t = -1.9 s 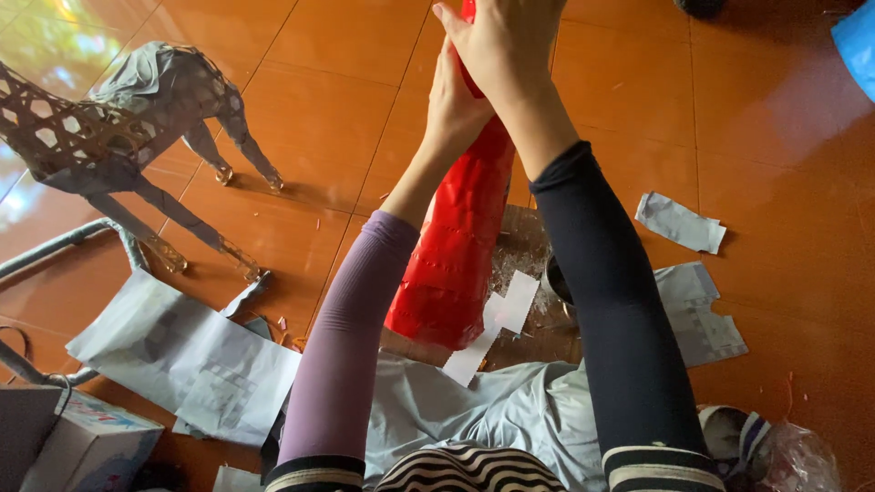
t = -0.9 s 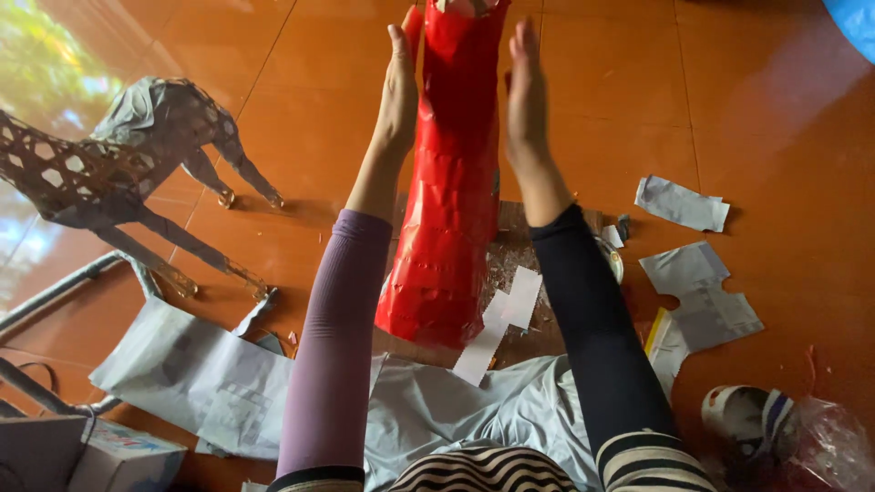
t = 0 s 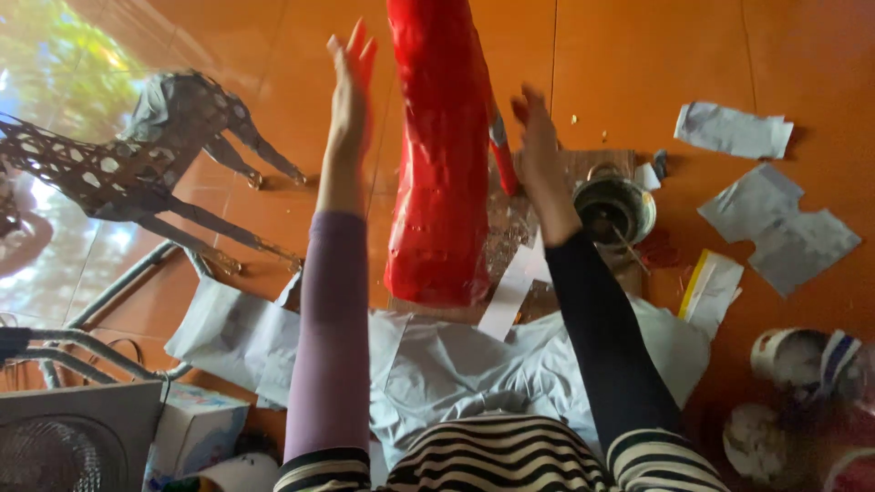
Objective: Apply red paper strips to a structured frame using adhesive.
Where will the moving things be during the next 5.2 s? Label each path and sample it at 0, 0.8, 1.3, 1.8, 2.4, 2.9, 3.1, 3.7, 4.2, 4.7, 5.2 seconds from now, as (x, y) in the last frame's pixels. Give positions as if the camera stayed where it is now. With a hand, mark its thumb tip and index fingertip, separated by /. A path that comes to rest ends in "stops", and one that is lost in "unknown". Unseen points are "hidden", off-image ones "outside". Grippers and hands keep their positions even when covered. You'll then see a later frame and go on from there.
white paper strip with zigzag edge: (507, 295) (507, 295) (515, 299) (522, 306) (545, 284) (546, 271) (519, 273) (537, 272) stops
small white paper square: (647, 176) (647, 176) (647, 176) (647, 176) (647, 176) (647, 176) (647, 176) (647, 176) (642, 224) (656, 257) (652, 251)
left hand: (333, 48)/(362, 26) (431, 350)/(442, 350) (474, 343)/(477, 337) (491, 346)/(495, 346) (499, 374)/(508, 379) (499, 386)/(509, 389) (496, 359)/(495, 355) (486, 357)/(489, 351) (479, 359)/(484, 354) (484, 365)/(491, 345) (505, 419)/(511, 413)
right hand: (536, 99)/(524, 86) (501, 337)/(504, 321) (495, 346)/(499, 343) (507, 334)/(525, 305) (552, 308)/(544, 275) (548, 303)/(550, 288) (543, 302)/(542, 290) (651, 226)/(643, 214) (644, 249)/(642, 243) (627, 276)/(629, 268) (572, 331)/(585, 321)

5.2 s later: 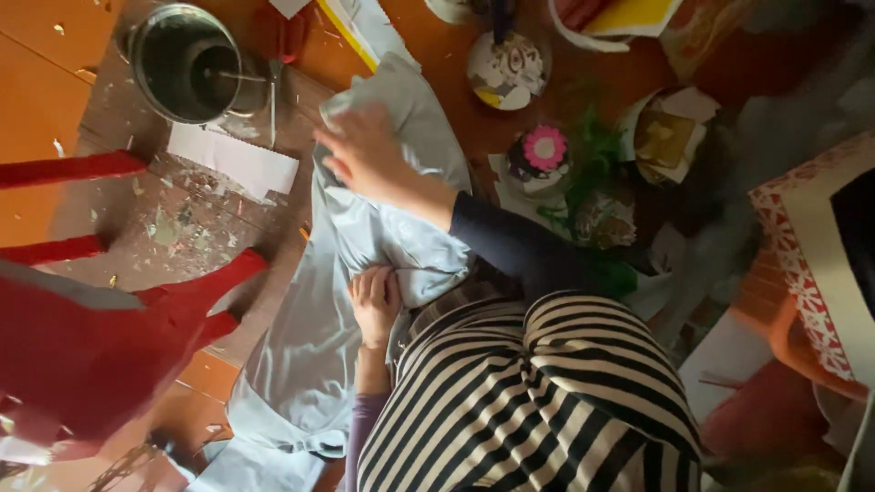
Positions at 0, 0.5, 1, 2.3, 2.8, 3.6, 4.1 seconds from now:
large grey printed paper sheet: (253, 469) (253, 469) (253, 469) hidden (226, 489) outside outside
left hand: (392, 273)/(389, 266) (381, 302)/(385, 281) (275, 442)/(270, 438) unknown
right hand: (326, 164)/(318, 143) (322, 277)/(324, 270) (312, 225)/(300, 222) (305, 105)/(300, 91) (304, 75)/(300, 65) (328, 75)/(333, 61) (335, 152)/(329, 139)

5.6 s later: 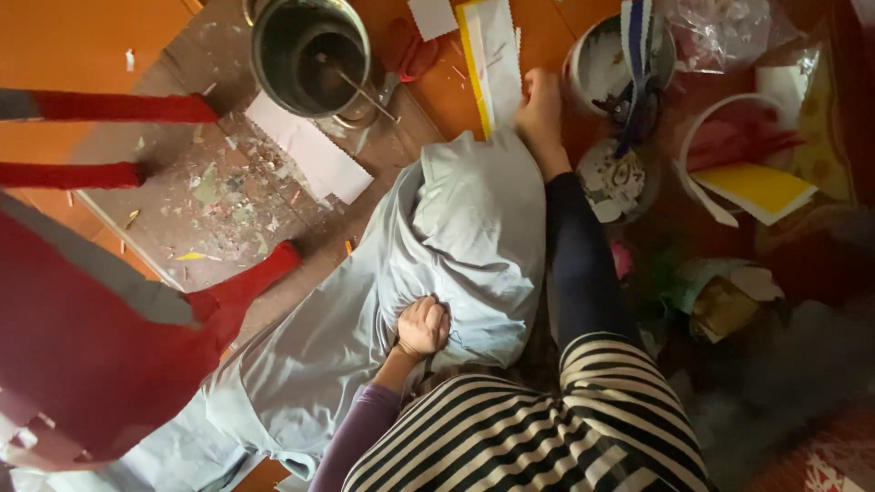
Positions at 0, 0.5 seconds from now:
yellow and white paper sheet: (489, 61) (510, 62)
right hand: (518, 97)/(525, 73) (518, 80)/(539, 51)

